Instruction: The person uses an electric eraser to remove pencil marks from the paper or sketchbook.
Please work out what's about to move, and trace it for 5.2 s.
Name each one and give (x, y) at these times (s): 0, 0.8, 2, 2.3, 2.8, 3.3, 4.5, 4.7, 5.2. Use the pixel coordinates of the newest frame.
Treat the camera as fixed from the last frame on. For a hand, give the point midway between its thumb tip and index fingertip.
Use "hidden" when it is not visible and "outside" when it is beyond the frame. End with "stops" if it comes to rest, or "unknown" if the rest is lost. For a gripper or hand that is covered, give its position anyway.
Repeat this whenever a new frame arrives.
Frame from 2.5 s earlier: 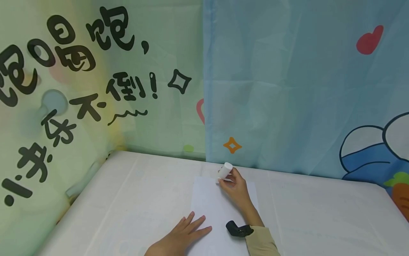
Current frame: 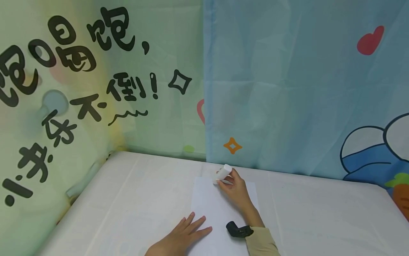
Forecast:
white electric eraser: (224, 174) (239, 168) (247, 167) (246, 167) (245, 167) (244, 168) (239, 168) (239, 168) (236, 169)
right hand: (232, 173) (246, 169) (254, 167) (253, 168) (252, 168) (251, 168) (246, 169) stops

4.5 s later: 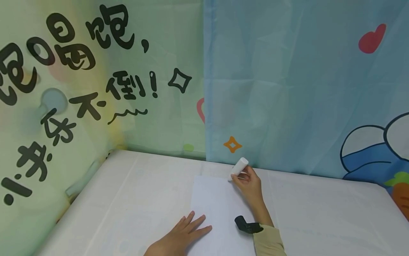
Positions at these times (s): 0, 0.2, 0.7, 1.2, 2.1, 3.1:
white electric eraser: (239, 167) (239, 167) (236, 168) (233, 169) (229, 170) (255, 179)
right hand: (246, 168) (246, 168) (244, 168) (241, 169) (237, 171) (268, 172)

